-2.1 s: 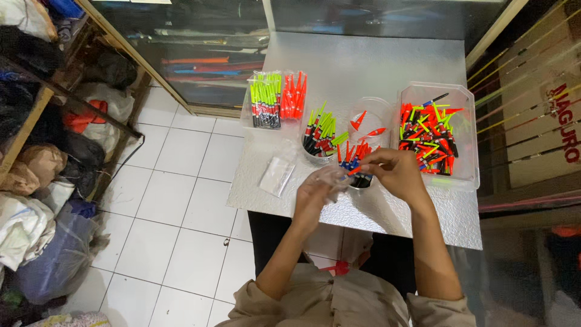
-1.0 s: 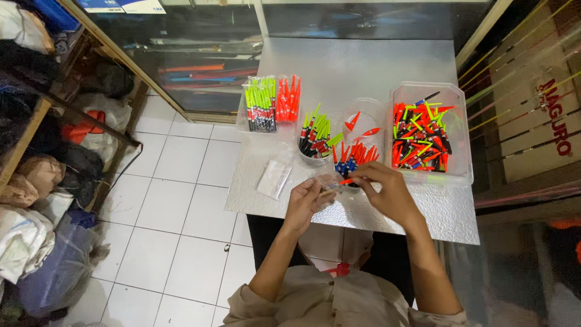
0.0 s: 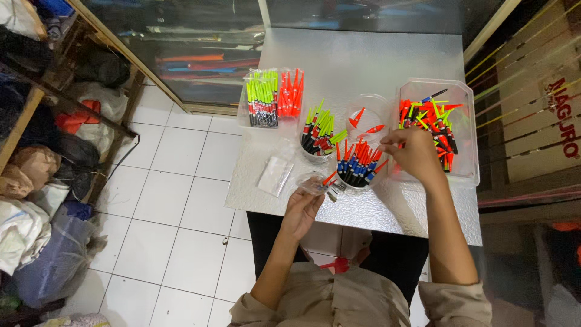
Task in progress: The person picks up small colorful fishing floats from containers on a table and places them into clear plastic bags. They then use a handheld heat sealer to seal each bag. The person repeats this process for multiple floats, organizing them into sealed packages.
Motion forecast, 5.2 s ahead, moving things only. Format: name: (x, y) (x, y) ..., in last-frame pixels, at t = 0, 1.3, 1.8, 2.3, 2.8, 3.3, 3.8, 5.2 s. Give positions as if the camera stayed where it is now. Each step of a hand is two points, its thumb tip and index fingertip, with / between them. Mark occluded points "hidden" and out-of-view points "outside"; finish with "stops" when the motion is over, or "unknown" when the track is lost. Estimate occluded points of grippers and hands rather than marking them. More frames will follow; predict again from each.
small clear plastic bag: (312, 187) (322, 185) (333, 188) (328, 184) (326, 187) (334, 188) (326, 185) (310, 194)
bunch of orange and blue floats: hidden (361, 175) (367, 174) (357, 183) (346, 182) (345, 184) (338, 186) (318, 192)
left hand: (314, 193)/(314, 179) (323, 186)/(325, 174) (340, 202)/(334, 181) (330, 191)/(329, 174) (335, 193)/(331, 180) (343, 196)/(337, 178) (336, 190)/(328, 174) (312, 193)/(314, 181)
right hand: (382, 152)/(382, 144) (388, 169)/(394, 169) (393, 157)/(399, 157) (386, 177)/(389, 182) (371, 175)/(370, 172) (370, 171)/(364, 172) (348, 186)/(345, 179) (351, 148)/(351, 135)

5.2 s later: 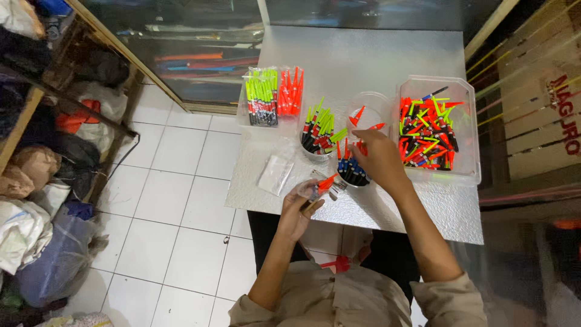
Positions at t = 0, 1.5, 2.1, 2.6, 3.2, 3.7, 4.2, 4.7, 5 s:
small clear plastic bag: (310, 193) (321, 190) (325, 190) (330, 200) (338, 212) (322, 197) (312, 198) (319, 198) (318, 198)
bunch of orange and blue floats: hidden (349, 174) (332, 182) (334, 197) hidden hidden hidden hidden hidden
left hand: (313, 192)/(314, 180) (324, 190)/(325, 180) (331, 188)/(333, 182) (327, 188)/(331, 187) (342, 207)/(340, 189) (312, 190)/(320, 188) (306, 196)/(309, 188) (310, 192)/(316, 187) (314, 192)/(316, 187)
right hand: (352, 146)/(351, 133) (366, 160)/(372, 157) (339, 170)/(344, 167) (351, 184)/(349, 176) (362, 198)/(357, 191) (351, 175)/(349, 163) (358, 147)/(354, 142) (355, 158)/(354, 148) (377, 148)/(381, 141)

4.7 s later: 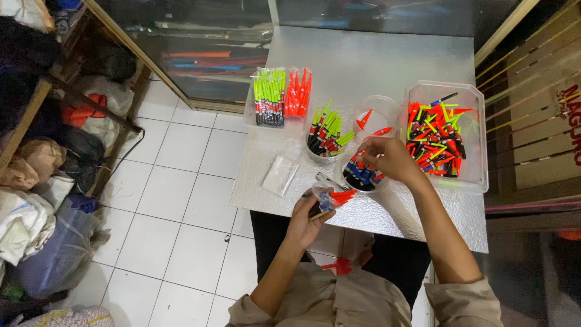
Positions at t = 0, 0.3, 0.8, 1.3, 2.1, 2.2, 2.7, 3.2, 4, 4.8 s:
small clear plastic bag: (324, 201) (324, 200) (333, 201) (331, 196) (332, 194) (332, 194) (336, 195) (333, 194) (333, 196) (328, 199)
bunch of orange and blue floats: (365, 159) (369, 160) (372, 189) (377, 190) (366, 194) (365, 195) (357, 194) (352, 194) (344, 195) hidden
left hand: (316, 194)/(322, 189) (319, 194)/(322, 189) (329, 194)/(332, 189) (330, 191)/(332, 184) (332, 190)/(332, 183) (333, 191)/(332, 185) (338, 190)/(337, 187) (337, 186)/(339, 184) (335, 192)/(336, 187) (324, 194)/(324, 192)
right hand: (362, 161)/(361, 152) (386, 153)/(390, 146) (395, 186)/(401, 190) (402, 193)/(406, 202) (386, 200)/(390, 201) (387, 201)/(389, 201) (382, 192)/(375, 191) (374, 193)/(365, 192) (360, 194)/(363, 169) (390, 160)/(388, 151)

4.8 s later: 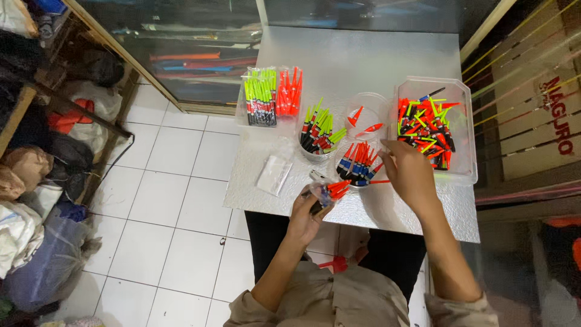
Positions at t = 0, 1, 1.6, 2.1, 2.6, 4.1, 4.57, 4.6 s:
orange and blue fishing float: hidden hidden (355, 162) (374, 158) (356, 175) hidden hidden hidden
left hand: (318, 190)/(319, 188) (318, 192)/(320, 186) (317, 191)/(321, 186) (317, 185)/(317, 180) (322, 183)/(324, 177) (323, 195)/(326, 191) (308, 189)/(316, 182) (308, 189)/(316, 183)
right hand: (382, 154)/(380, 145) (374, 154)/(375, 145) (356, 164)/(357, 159) (392, 154)/(397, 147) (359, 171)/(367, 162) (344, 185)/(343, 182) (368, 153)/(370, 143) (367, 154)/(370, 143)

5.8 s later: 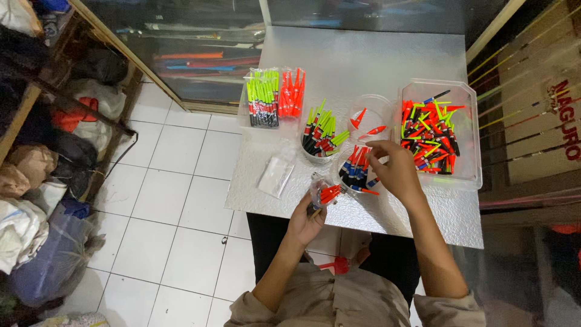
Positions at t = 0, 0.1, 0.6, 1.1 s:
right hand: (371, 159)/(366, 146) (370, 158)/(367, 148) (376, 177)/(372, 172) (394, 170)/(387, 162)

